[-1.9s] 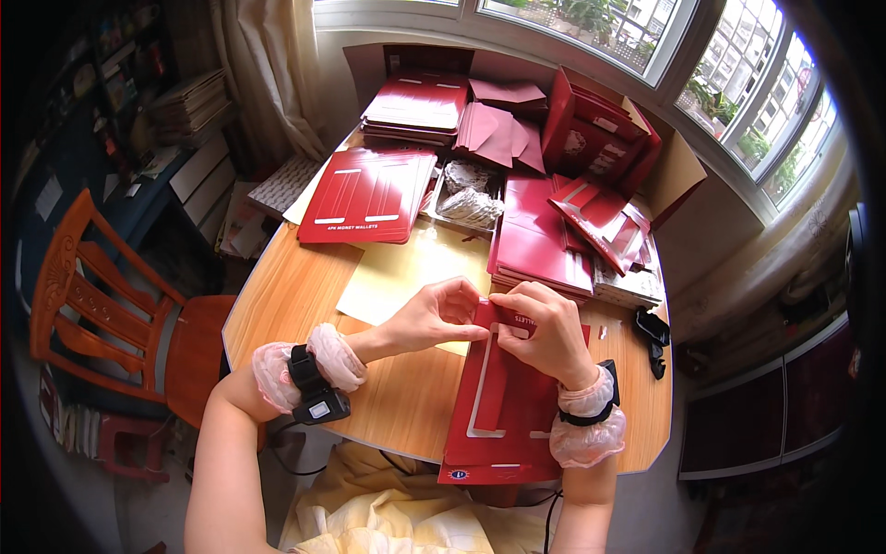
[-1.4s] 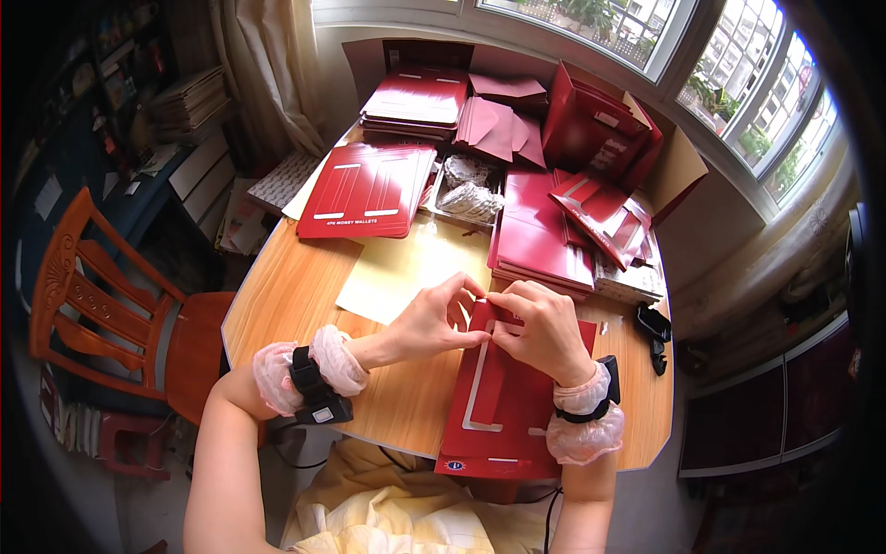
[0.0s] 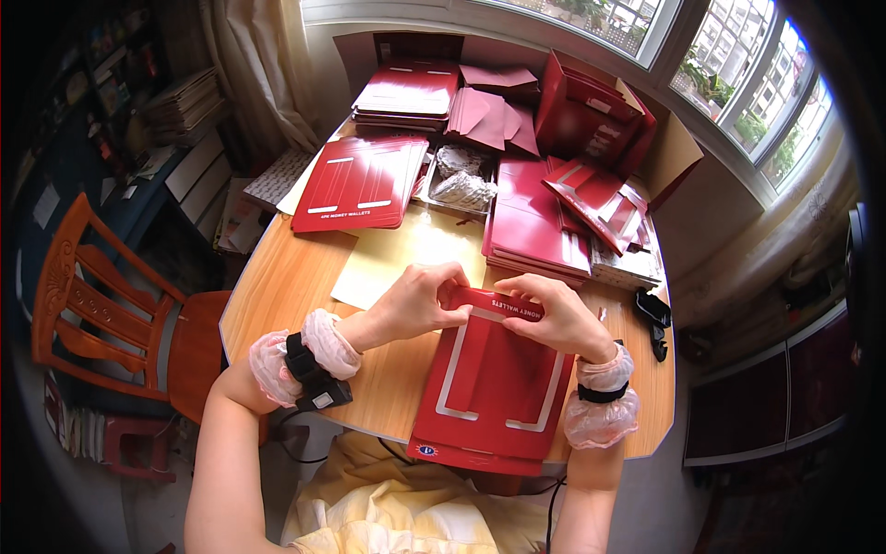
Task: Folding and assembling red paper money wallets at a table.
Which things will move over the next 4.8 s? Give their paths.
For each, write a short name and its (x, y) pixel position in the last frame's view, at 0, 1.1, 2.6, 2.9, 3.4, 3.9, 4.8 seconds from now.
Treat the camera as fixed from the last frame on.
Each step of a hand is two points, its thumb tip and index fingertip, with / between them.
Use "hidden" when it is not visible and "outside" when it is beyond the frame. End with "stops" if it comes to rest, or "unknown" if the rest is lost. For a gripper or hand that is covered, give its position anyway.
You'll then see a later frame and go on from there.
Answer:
red cardboard money wallet pack: (494, 379) (495, 381) (478, 363) (491, 352) (505, 339) (497, 355) (489, 346)
left hand: (467, 307)/(462, 291) (469, 304)/(465, 289) (458, 288)/(464, 288) (452, 282)/(461, 285) (456, 286)/(462, 304) (455, 290)/(462, 300) (449, 277)/(458, 258)
right hand: (509, 320)/(500, 292) (503, 310)/(515, 299) (529, 270)/(528, 270) (562, 242)/(556, 251) (579, 236)/(563, 247) (568, 240)/(554, 251) (547, 288)/(546, 263)

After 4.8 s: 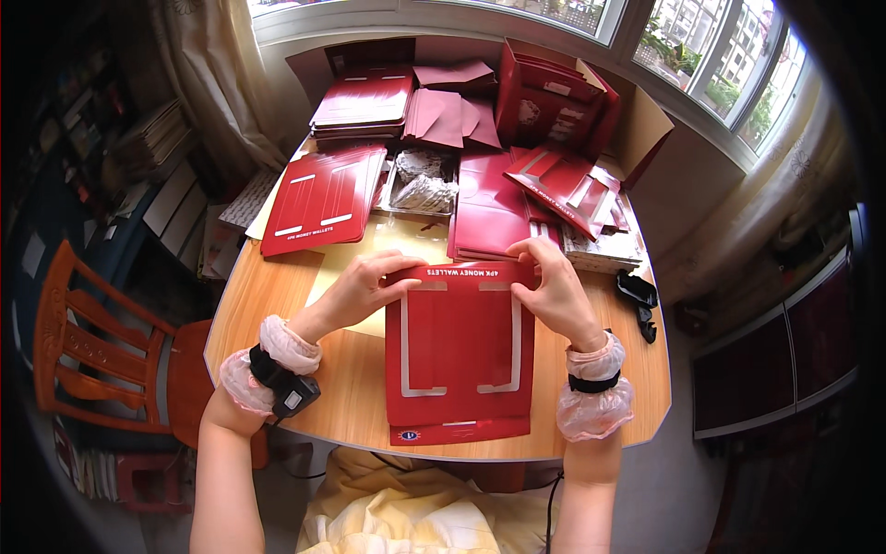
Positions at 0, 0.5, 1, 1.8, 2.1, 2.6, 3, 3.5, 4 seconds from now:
red cardboard money wallet pack: (460, 349) (454, 365) (448, 354) (445, 355) (446, 355) (441, 366) (440, 375) (434, 381) (428, 379)
left hand: (410, 286)/(417, 265) (414, 298)/(423, 279) (406, 288)/(417, 270) (405, 285)/(413, 266) (405, 284)/(413, 265) (411, 295)/(422, 281) (416, 318)/(435, 291) (418, 319)/(435, 297) (412, 319)/(431, 298)
right hand: (512, 283)/(507, 258) (508, 300)/(500, 282) (505, 296)/(506, 275) (503, 293)/(503, 274) (504, 291)/(502, 271) (494, 296)/(490, 276) (483, 302)/(479, 284) (484, 309)/(486, 294) (477, 310)/(478, 294)

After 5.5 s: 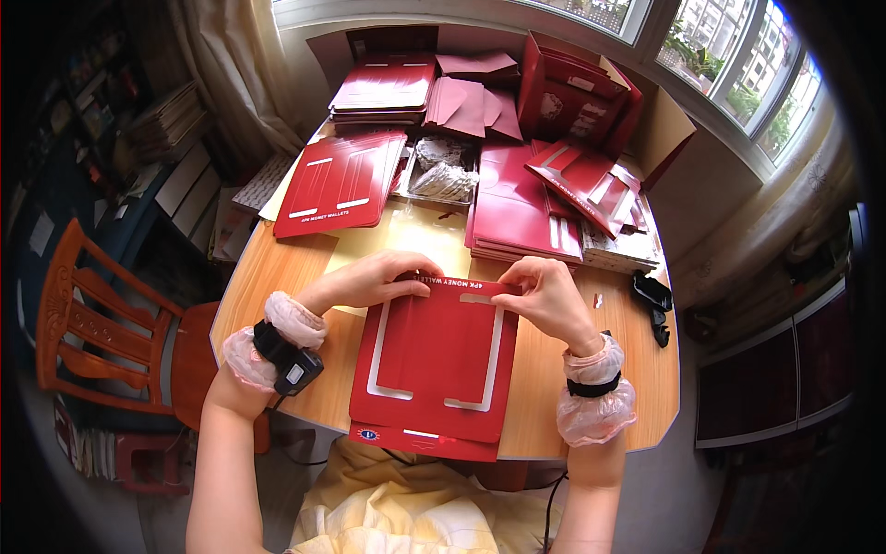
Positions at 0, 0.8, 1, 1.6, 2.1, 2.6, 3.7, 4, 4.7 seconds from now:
red cardboard money wallet pack: (435, 363) (444, 364) (445, 365) (431, 374) (432, 365) (451, 349) (473, 331) (470, 318) (479, 318)
left hand: (425, 293)/(440, 276) (429, 296)/(443, 279) (432, 296)/(445, 286) (436, 287)/(439, 288) (433, 280)/(434, 281) (421, 264)/(426, 264) (413, 247)/(412, 255) stops
right hand: (496, 300)/(505, 285) (490, 283)/(488, 284) (489, 282)/(487, 284) (464, 290)/(462, 290) (486, 280)/(485, 282) (511, 266)/(508, 267) (527, 258)/(525, 265) stops

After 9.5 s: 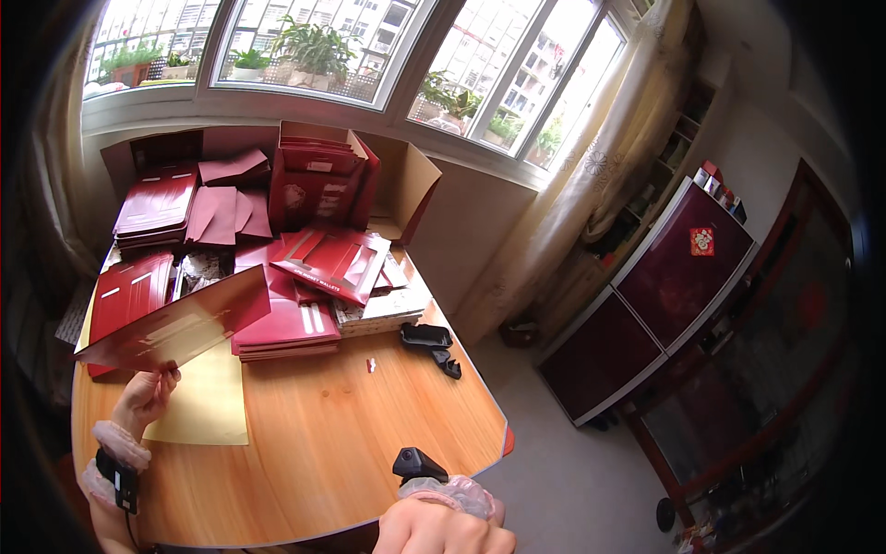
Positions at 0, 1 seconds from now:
red cardboard money wallet pack: (180, 324) (193, 309)
right hand: outside (327, 329)/(313, 342)

